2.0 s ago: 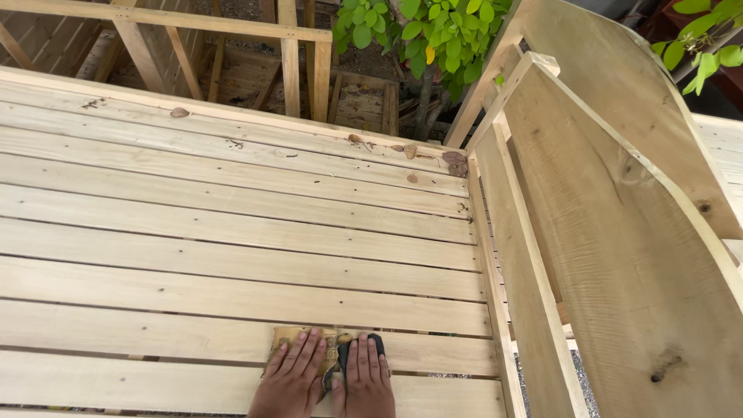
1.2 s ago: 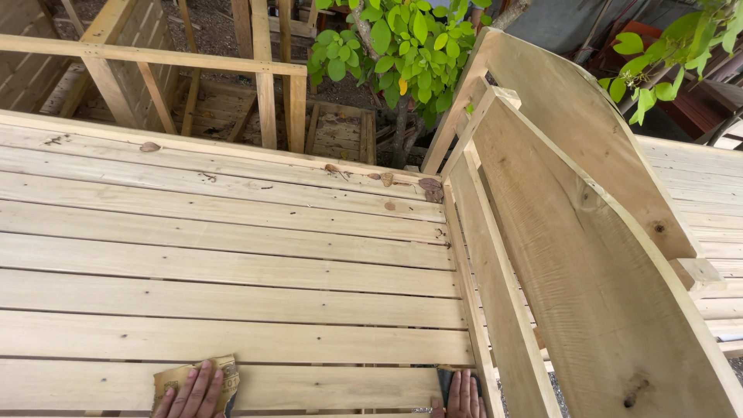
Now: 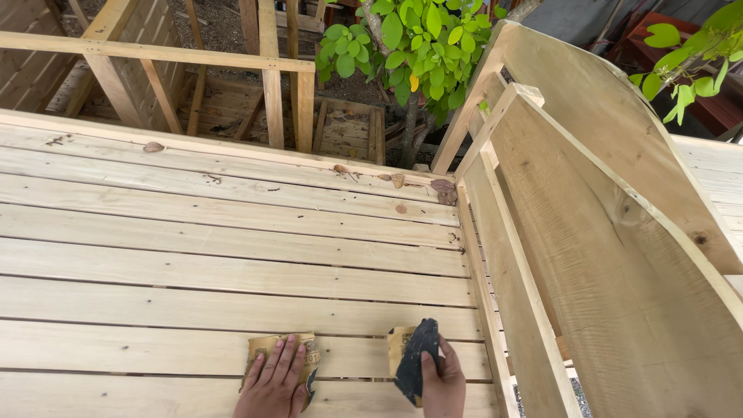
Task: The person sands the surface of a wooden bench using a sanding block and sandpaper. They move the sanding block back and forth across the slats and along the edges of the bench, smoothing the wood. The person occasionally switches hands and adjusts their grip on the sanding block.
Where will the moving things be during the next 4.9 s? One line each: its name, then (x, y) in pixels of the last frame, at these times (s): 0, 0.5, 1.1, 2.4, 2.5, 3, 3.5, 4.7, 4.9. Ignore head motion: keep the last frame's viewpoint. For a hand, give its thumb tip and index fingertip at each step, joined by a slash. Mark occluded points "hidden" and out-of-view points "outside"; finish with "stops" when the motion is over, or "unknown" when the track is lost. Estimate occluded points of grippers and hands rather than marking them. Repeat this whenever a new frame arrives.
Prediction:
tan sandpaper sheet with printed backing: (282, 361) (282, 363) (279, 361) (245, 356) (290, 362) (295, 376) (289, 377) (317, 398) (284, 396)
black folded sandpaper pad: (414, 359) (401, 351) (372, 351) (463, 359) (398, 360) (415, 373) (438, 378) (394, 397) (476, 410)
left hand: (303, 383)/(298, 346) (303, 385)/(298, 347) (299, 381)/(294, 343) (269, 374)/(263, 335) (312, 385)/(308, 347) (318, 383)/(319, 352) (310, 402)/(307, 363) outside/(336, 392) outside/(317, 396)
right hand: (422, 356)/(431, 337) (384, 372)/(413, 333) (359, 375)/(377, 338) (430, 364)/(463, 351) (360, 379)/(397, 350) (374, 386)/(414, 358) (393, 388)/(432, 365) outside/(401, 392) outside/(468, 397)

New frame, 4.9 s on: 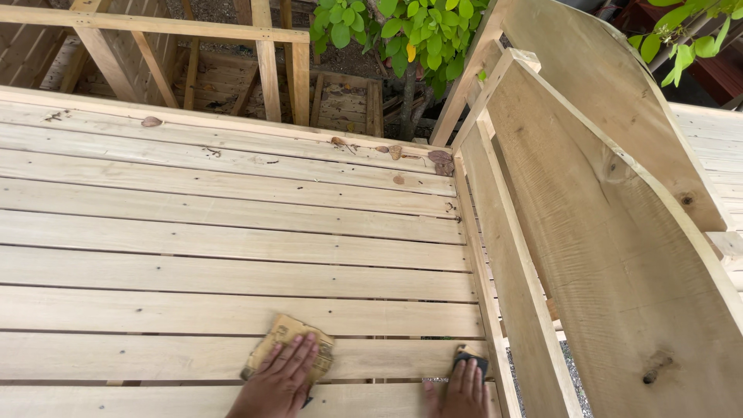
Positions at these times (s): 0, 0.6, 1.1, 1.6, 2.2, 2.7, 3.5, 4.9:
tan sandpaper sheet with printed backing: (289, 352) (325, 343) (304, 315) (272, 311) (301, 300) (270, 301) (277, 294) (278, 296)
black folded sandpaper pad: (469, 365) (378, 357) (401, 320) (432, 315) (415, 295) (443, 286) (363, 275) (427, 284)
left hand: (314, 390)/(320, 351) (343, 378)/(347, 341) (324, 340)/(323, 303) (295, 332)/(295, 295) (334, 318)/(325, 282) (304, 316)/(289, 281) (311, 308)/(296, 274) (312, 313)/(298, 278)
right hand: (425, 377)/(462, 354) (343, 383)/(369, 347) (372, 343)/(397, 318) (398, 332)/(428, 314) (382, 311)/(410, 293) (411, 291)/(440, 277) (341, 300)/(362, 275) (407, 303)/(427, 285)

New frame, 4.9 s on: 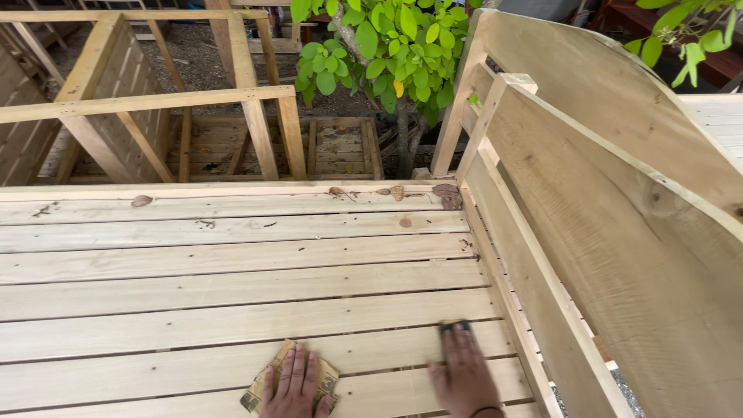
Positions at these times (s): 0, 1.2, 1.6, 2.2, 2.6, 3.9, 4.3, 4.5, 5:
tan sandpaper sheet with printed backing: (290, 379) (291, 378) (291, 376) (290, 379) (290, 377) (294, 335) (290, 322) stops
black folded sandpaper pad: (455, 336) (412, 316) (374, 317) (377, 316) (426, 306) (382, 302) (458, 274) (377, 279) (459, 268)
left hand: (331, 393)/(310, 353) (327, 394)/(308, 354) (327, 393)/(308, 352) (329, 395)/(308, 354) (329, 395)/(308, 353) (327, 346)/(303, 310) (325, 336)/(300, 299) stops
right hand: (436, 363)/(454, 337) (388, 342)/(407, 314) (344, 349)/(369, 315) (363, 342)/(387, 308) (393, 321)/(424, 298) (358, 323)/(383, 297) (434, 280)/(458, 263) (352, 298)/(377, 276) (430, 273)/(458, 259)

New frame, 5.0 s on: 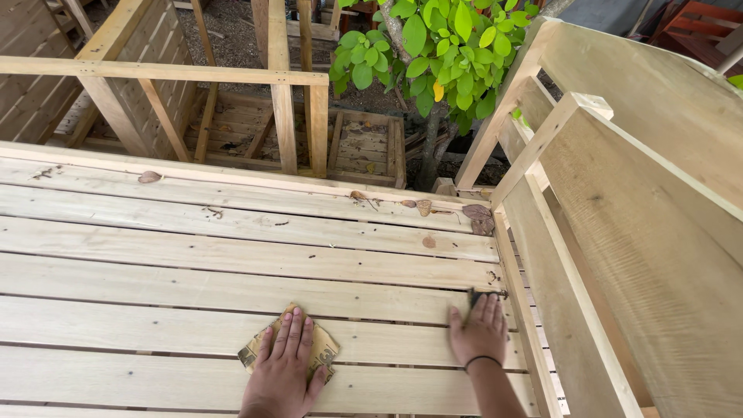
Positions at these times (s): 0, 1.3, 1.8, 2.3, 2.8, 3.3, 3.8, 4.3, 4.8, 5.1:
black folded sandpaper pad: (484, 305) (430, 302) (461, 302) (435, 317) (366, 345) (357, 359) (402, 341) (499, 341) (497, 363) (352, 371)
right hand: (451, 306)/(484, 293) (396, 312)/(431, 294) (440, 307)/(465, 288) (417, 334)/(438, 310) (343, 378)/(365, 339) (325, 392)/(360, 349) (365, 366)/(403, 339) (464, 344)/(502, 332) (462, 370)/(492, 347) (324, 409)/(355, 366)

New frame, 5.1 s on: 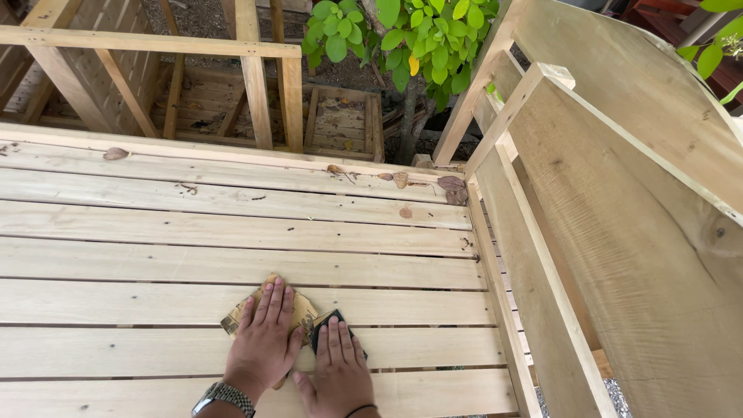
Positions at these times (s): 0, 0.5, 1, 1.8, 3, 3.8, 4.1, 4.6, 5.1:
tan sandpaper sheet with printed backing: (271, 313) (272, 312) (271, 312) (265, 389) outside outside stops
black folded sandpaper pad: (334, 333) (351, 305) (463, 323) (331, 377) (336, 410) (325, 408) (490, 386) (401, 387) outside
left hand: (303, 321)/(289, 281) (302, 323)/(288, 282) (303, 321)/(290, 282) (303, 414)/(289, 364) outside/(228, 393) outside/(228, 388) stops
right hand: (308, 369)/(337, 329) (336, 333)/(363, 305) (425, 341)/(457, 320) (309, 414)/(333, 374) outside/(336, 404) outside/(325, 400) (440, 395)/(488, 378) outside/(404, 386) outside/(308, 412)

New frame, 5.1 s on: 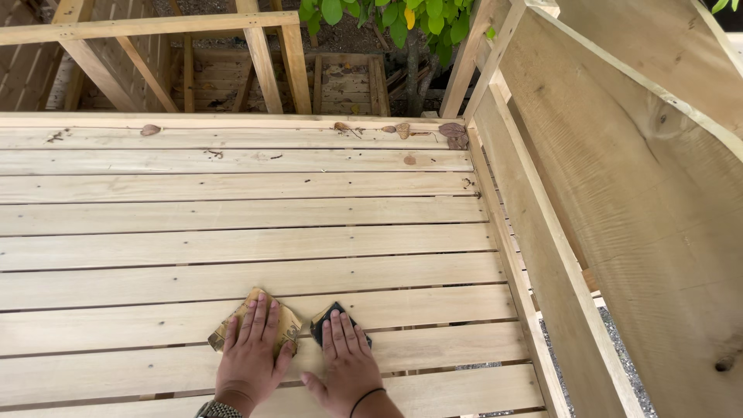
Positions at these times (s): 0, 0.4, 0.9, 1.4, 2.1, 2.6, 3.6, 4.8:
black folded sandpaper pad: (337, 326) (443, 295) (340, 334) (486, 304) (424, 304) (499, 320) (455, 345) (357, 407)
left hand: (291, 341)/(272, 301) (289, 341)/(270, 301) (291, 340)/(266, 302) (291, 341)/(268, 303) (290, 340)/(268, 301) (291, 342)/(271, 301) (290, 340)/(272, 301) (316, 417)/(317, 374)
right hand: (308, 370)/(336, 322) (418, 321)/(445, 290) (328, 357)/(362, 320) (444, 304)/(471, 286) (382, 321)/(416, 293) (459, 330)/(490, 305) (415, 369)/(440, 330) outside/(328, 415)

